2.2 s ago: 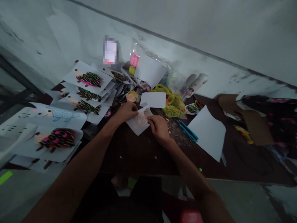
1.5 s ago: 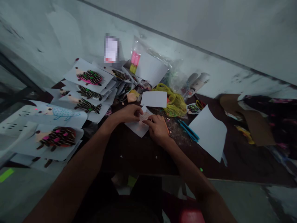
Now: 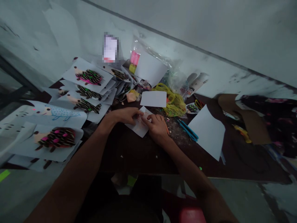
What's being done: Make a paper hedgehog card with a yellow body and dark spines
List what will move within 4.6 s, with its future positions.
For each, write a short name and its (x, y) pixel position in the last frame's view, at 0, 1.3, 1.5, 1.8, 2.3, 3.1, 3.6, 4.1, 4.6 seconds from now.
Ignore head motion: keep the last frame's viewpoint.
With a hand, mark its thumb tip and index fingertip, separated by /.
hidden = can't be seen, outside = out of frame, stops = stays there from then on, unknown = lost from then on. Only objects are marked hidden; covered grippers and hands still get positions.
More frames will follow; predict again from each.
right hand: (146, 123)/(140, 120) (150, 125)/(143, 123) (150, 127)/(142, 124) (148, 127)/(142, 126) (149, 127)/(143, 124) (150, 127)/(144, 126) (149, 127)/(143, 126) (146, 130)/(140, 129) (145, 131)/(139, 130)

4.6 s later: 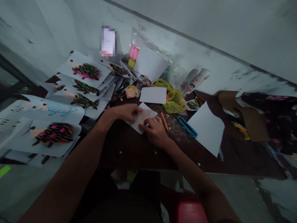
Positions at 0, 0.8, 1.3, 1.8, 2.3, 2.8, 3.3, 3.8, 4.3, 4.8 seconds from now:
left hand: (132, 120)/(141, 115) (132, 120)/(142, 115) (132, 120)/(142, 115) (132, 120)/(141, 116) (132, 120)/(141, 115) (132, 120)/(141, 116) (132, 119)/(142, 112) (136, 106)/(137, 104) (136, 108)/(136, 109) (139, 109)/(141, 111)
right hand: (145, 128)/(138, 127) (143, 129)/(136, 127) (142, 129)/(135, 127) (145, 126)/(141, 126) (144, 128)/(139, 127) (147, 126)/(141, 125) (147, 125)/(141, 123) (159, 119)/(152, 113) (163, 115)/(165, 117) (164, 113)/(161, 114)

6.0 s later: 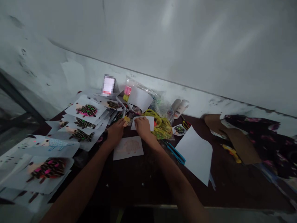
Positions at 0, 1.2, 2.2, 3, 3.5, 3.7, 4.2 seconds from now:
yellow clay lump: (126, 121) (131, 129) (131, 130) (137, 128) (134, 129) (135, 127) hidden
left hand: (123, 125)/(126, 122) (134, 127)/(132, 126) (134, 130)/(134, 128) (140, 134)/(135, 132) (136, 130)/(137, 125) (136, 129)/(135, 125) (137, 130)/(133, 134)
right hand: (135, 122)/(134, 122) (138, 125)/(138, 128) (136, 131)/(136, 134) (138, 129)/(137, 134) (136, 131)/(136, 134) (137, 130)/(139, 135) (136, 131)/(135, 135)

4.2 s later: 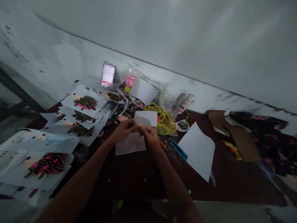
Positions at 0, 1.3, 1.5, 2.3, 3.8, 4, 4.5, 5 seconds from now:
yellow clay lump: hidden (136, 126) (136, 125) (137, 129) (135, 140) (134, 140) stops
left hand: (140, 126)/(136, 129) (136, 123)/(136, 121) (137, 128)/(137, 121) (138, 130)/(137, 127) (122, 131)/(124, 132) (122, 131)/(124, 132) (124, 132)/(128, 133) (125, 133)/(127, 133)
right hand: (140, 127)/(138, 131) (140, 128)/(139, 128) (139, 128)/(138, 127) (136, 131)/(137, 128) (134, 139)/(134, 140) (132, 140)/(133, 140) (132, 140)/(130, 139) (135, 146)/(132, 142)

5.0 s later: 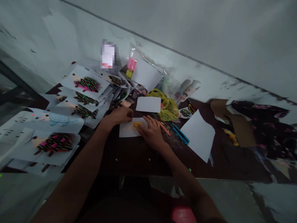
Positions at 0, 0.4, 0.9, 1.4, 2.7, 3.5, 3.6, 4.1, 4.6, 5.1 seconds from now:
right hand: (139, 130)/(137, 127) (144, 126)/(140, 123) (143, 130)/(140, 126) (141, 129)/(140, 124) (134, 128)/(133, 123) (135, 129)/(132, 125) (136, 128)/(133, 124) (134, 128)/(132, 124) (137, 129)/(134, 126) (137, 131)/(133, 126)

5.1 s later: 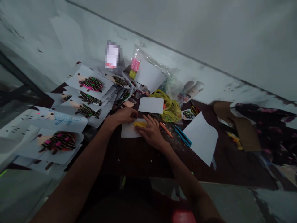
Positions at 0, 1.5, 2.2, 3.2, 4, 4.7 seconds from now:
left hand: (133, 119)/(135, 119) (133, 119)/(135, 119) (133, 119)/(135, 118) (132, 118)/(135, 116) (133, 113)/(135, 115) (133, 113)/(137, 115)
right hand: (139, 131)/(136, 127) (142, 126)/(139, 122) (141, 126)/(139, 122) (147, 125)/(145, 122) (147, 125)/(145, 122) (146, 129)/(145, 124)

